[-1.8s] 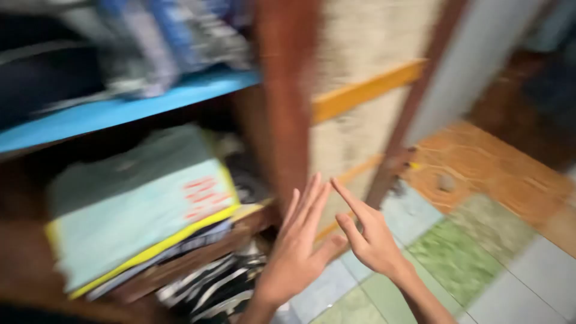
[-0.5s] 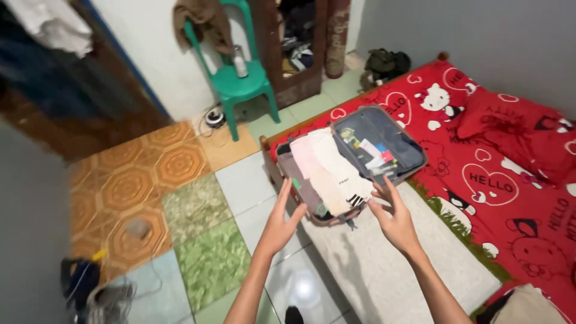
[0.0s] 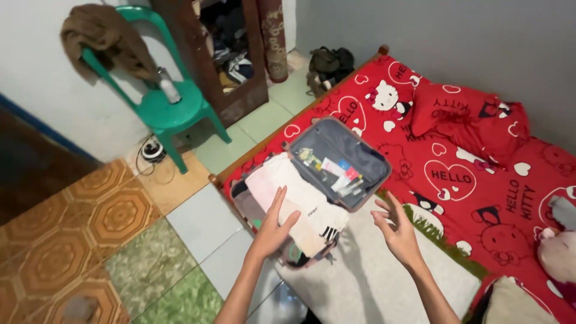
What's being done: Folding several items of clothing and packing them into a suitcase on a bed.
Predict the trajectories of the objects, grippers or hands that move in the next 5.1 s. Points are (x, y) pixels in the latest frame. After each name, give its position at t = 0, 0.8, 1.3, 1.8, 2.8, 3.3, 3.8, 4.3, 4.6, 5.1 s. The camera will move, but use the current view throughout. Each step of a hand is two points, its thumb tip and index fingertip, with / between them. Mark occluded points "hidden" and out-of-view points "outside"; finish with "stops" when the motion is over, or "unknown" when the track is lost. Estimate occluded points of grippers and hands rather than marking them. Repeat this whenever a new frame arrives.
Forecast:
white adidas t-shirt: (306, 200) (306, 200) (306, 200) (306, 200) (318, 177) (357, 221) (378, 252) (377, 259) (370, 270) (374, 268)
left hand: (299, 214)/(284, 187) (281, 145)/(278, 129) (287, 184)/(303, 162) (288, 174)/(302, 163) (285, 155)/(307, 147) (326, 210)/(349, 201) (353, 256)/(373, 239) (354, 258)/(349, 236) (337, 287)/(335, 282) (334, 289)/(330, 293)
right hand: (376, 214)/(388, 190) (340, 171)/(355, 162) (310, 204)/(346, 193) (318, 203)/(332, 189) (344, 197)/(349, 175) (403, 226)/(405, 207) (431, 253)/(426, 231) (385, 274)/(379, 274) (374, 282)/(372, 285) (356, 299)/(363, 304)

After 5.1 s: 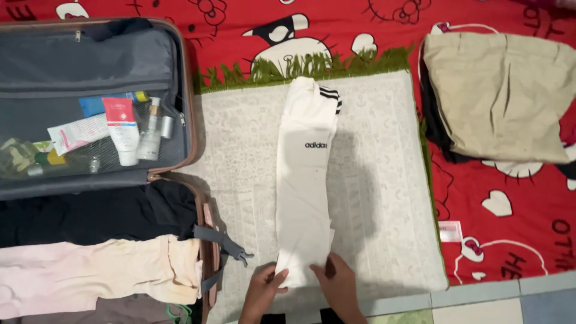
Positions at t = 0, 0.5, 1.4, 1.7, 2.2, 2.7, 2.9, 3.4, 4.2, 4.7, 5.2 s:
white adidas t-shirt: (304, 184) (306, 177) (302, 175) (310, 180) (313, 182) (320, 182) (318, 184) (298, 189) (296, 197) (294, 211) (289, 173)
left hand: (285, 271)/(287, 272) (276, 261)/(288, 261) (300, 278)/(308, 252) (329, 284)/(334, 254) (305, 279)/(307, 274) (317, 280)/(308, 266) (315, 271)/(308, 264) (276, 285)/(270, 294) (263, 284)/(262, 282) (253, 287)/(257, 284) (241, 152)/(239, 151)
right hand: (312, 267)/(323, 256) (319, 266)/(326, 266) (318, 266)/(321, 258) (342, 266)/(337, 261) (347, 216)/(351, 208) (329, 130)/(338, 121) (330, 121)/(337, 120) (253, 113)/(254, 105) (346, 263)/(349, 260) (361, 265)/(362, 257) (339, 128)/(334, 139)

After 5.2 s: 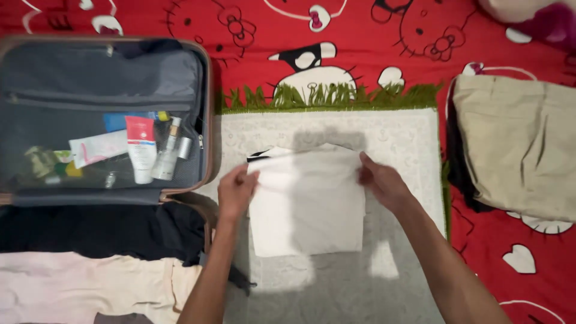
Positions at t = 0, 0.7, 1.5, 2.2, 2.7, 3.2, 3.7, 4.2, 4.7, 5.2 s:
white adidas t-shirt: (306, 200) (327, 168) (328, 229) (359, 256) (370, 265) (381, 268) (388, 157) (378, 150) (371, 152) (369, 153)
left hand: (259, 177)/(257, 174) (278, 155)/(277, 140) (271, 271)/(270, 251) outside (417, 240)/(418, 201) (430, 232)/(422, 226) (338, 128)/(331, 128) (338, 192)/(326, 190) (314, 191)/(310, 195) (265, 250)/(254, 232)
right hand: (365, 160)/(358, 170) (383, 165)/(383, 159) (392, 281)/(392, 262) (419, 250)/(422, 244) (339, 313)/(338, 320) outside (447, 142)/(447, 143) (420, 196)/(422, 198) (423, 203)/(426, 205) (349, 241)/(349, 236)

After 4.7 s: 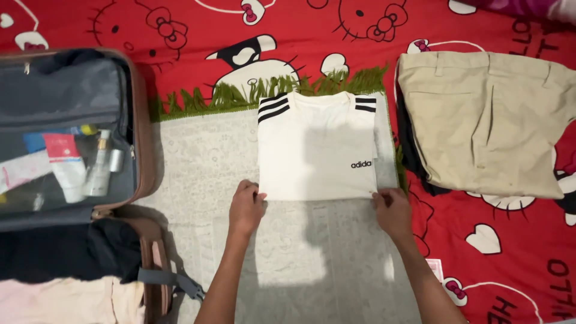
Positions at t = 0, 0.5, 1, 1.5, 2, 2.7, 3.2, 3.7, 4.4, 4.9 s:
white adidas t-shirt: (317, 148) (312, 149) (312, 149) (312, 149) (312, 149) (312, 149) (312, 149) (312, 149) (317, 101) (311, 72)
pink and cream t-shirt: (72, 303) (72, 303) (72, 303) (68, 284) (70, 276) (227, 270) (310, 252) (317, 271) stops
left hand: (264, 194)/(261, 198) (206, 262)/(194, 244) outside outside outside outside (227, 302)/(249, 278) (246, 197)/(239, 183) (271, 93)/(257, 86) (262, 106)/(242, 82)
right hand: (376, 193)/(379, 195) (298, 241)/(299, 236) outside/(89, 311) (122, 307)/(94, 295) (116, 298)/(91, 285) (326, 285)/(303, 265) (406, 298)/(382, 265) (381, 201)/(389, 186) (368, 94)/(372, 88) (359, 114)/(372, 89)

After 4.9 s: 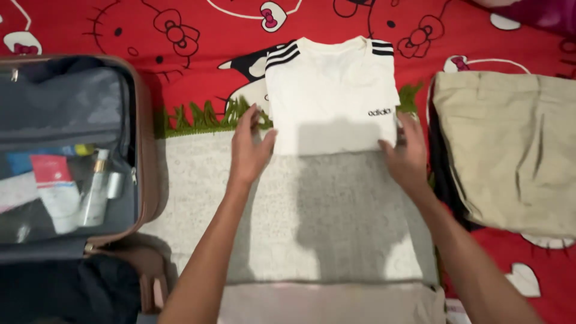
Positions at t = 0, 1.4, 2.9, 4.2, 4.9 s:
pink and cream t-shirt: (328, 304) (320, 264) (376, 279) outside (311, 299)
left hand: (275, 131)/(254, 104) (226, 213)/(227, 210) (378, 227)/(371, 242) outside (258, 289)/(256, 275)
right hand: (382, 140)/(398, 113) (403, 211)/(408, 205) outside (398, 288)/(431, 260) (370, 304)/(377, 305)

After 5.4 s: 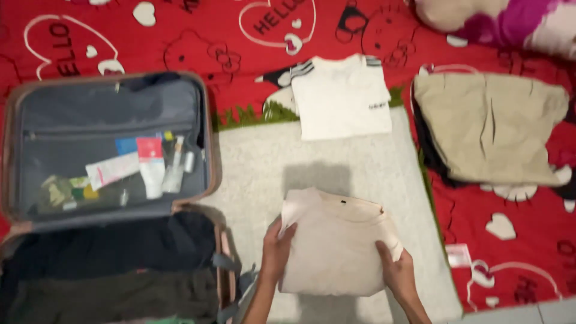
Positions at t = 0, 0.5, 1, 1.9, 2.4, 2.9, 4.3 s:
pink and cream t-shirt: (337, 245) (341, 93) (339, 96) (310, 106) stops
dark navy garment: (112, 247) (112, 247) (112, 247) (112, 247) (112, 247) (122, 235) (121, 225)
left hand: (294, 224)/(295, 215) (300, 88)/(298, 84) (303, 136)/(293, 129) (148, 265)/(140, 256) (81, 277)/(72, 236) (82, 277)/(83, 235) (87, 264)/(83, 221)
right hand: (378, 241)/(377, 239) (380, 95)/(382, 92) (377, 132)/(377, 135) (213, 256)/(216, 240) (182, 253)/(166, 228) (185, 251)/(168, 230) (177, 228)/(154, 205)

